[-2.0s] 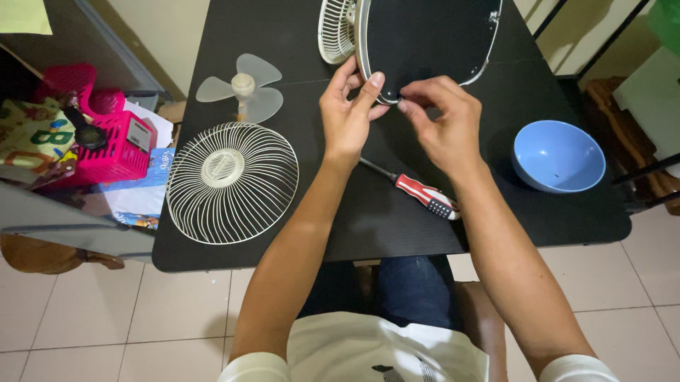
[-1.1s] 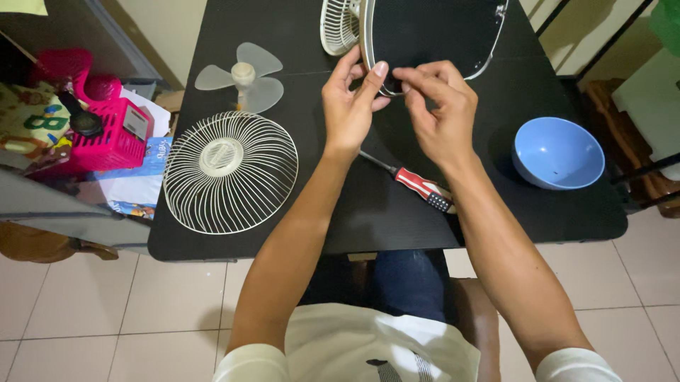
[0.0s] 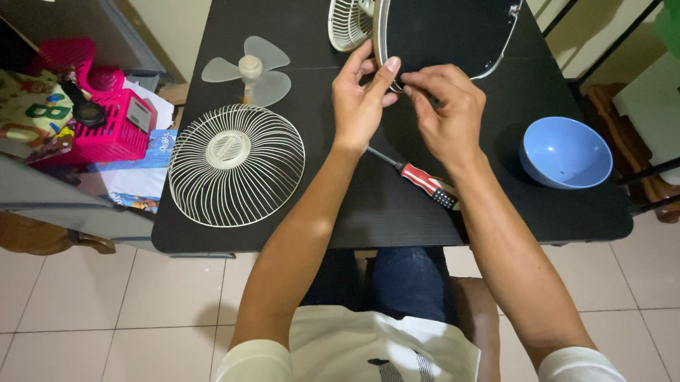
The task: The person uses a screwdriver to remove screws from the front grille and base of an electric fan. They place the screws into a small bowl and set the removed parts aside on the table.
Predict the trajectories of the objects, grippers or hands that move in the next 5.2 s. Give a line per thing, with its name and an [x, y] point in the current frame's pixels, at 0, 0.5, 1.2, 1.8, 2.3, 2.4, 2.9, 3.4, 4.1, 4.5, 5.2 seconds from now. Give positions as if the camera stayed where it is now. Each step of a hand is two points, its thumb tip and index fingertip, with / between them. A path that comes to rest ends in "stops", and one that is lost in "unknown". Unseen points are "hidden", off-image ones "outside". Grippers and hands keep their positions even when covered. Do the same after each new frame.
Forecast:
white electric fan with black base plate: [431, 23] [439, 28] [450, 43] [455, 22] outside outside outside outside outside stops
screwdriver with stars-and-stripes handle: [420, 178] [420, 178] [420, 178] [420, 178] [420, 178] [420, 178] [420, 178] [420, 180] [440, 44] [435, 28] [468, 12]
left hand: [393, 62]/[380, 37] [400, 71]/[386, 40] [420, 82]/[409, 58] [418, 57]/[412, 50] outside outside outside outside outside/[405, 7] [400, 0]/[407, 2] [403, 1]/[405, 0]
right hand: [409, 86]/[408, 74] [412, 84]/[417, 79] [418, 110]/[417, 101] [430, 91]/[430, 79] [454, 43]/[449, 25] [453, 42]/[448, 23] [443, 46]/[441, 19] [431, 208]/[436, 178] [429, 60]/[446, 33] [428, 37]/[443, 17] [429, 35]/[444, 27]

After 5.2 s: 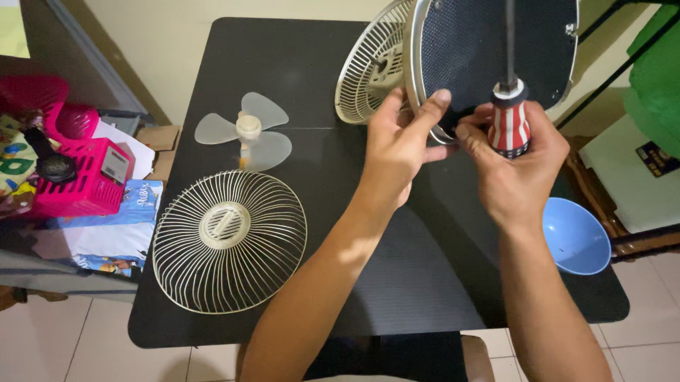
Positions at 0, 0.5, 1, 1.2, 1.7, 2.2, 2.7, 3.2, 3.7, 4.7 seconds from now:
screwdriver with stars-and-stripes handle: [509, 115] [496, 107] [512, 109] [545, 116] [526, 239] [519, 227] [521, 222] [555, 194] [575, 161] [570, 153]
right hand: [462, 127]/[481, 123] [457, 128]/[481, 118] [462, 132]/[487, 116] [521, 164]/[539, 135] [536, 276]/[557, 244] [530, 261]/[547, 230] [530, 256]/[549, 226] [570, 247]/[603, 215] [645, 204]/outside [595, 191]/[661, 121]

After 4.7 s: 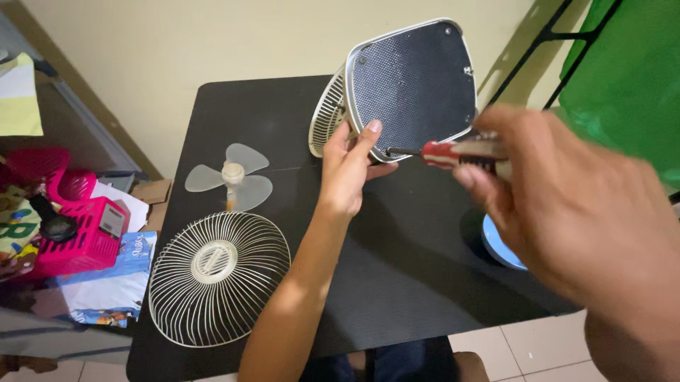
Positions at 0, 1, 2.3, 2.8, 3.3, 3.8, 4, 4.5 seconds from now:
white electric fan with black base plate: [404, 91] [402, 97] [399, 100] [399, 100] [398, 100] [396, 103] [397, 103] [401, 106]
screwdriver with stars-and-stripes handle: [443, 155] [442, 159] [438, 170] [440, 169] [437, 170] [435, 172] [434, 177] [432, 182]
small dark screw: [389, 152] [388, 156] [383, 160] [382, 160] [380, 162] stops
left hand: [375, 121]/[377, 118] [373, 127]/[378, 128] [371, 132]/[374, 133] [370, 133]/[374, 134] [369, 133]/[373, 138] [369, 132]/[373, 136] [370, 136]/[374, 134] [373, 137]/[375, 135]
right hand: [473, 180]/[496, 128] [464, 204]/[476, 148] [473, 206]/[496, 144] [480, 197]/[503, 145] [474, 202]/[486, 150] [477, 204]/[497, 157] [466, 211]/[480, 166] [465, 223]/[470, 179]

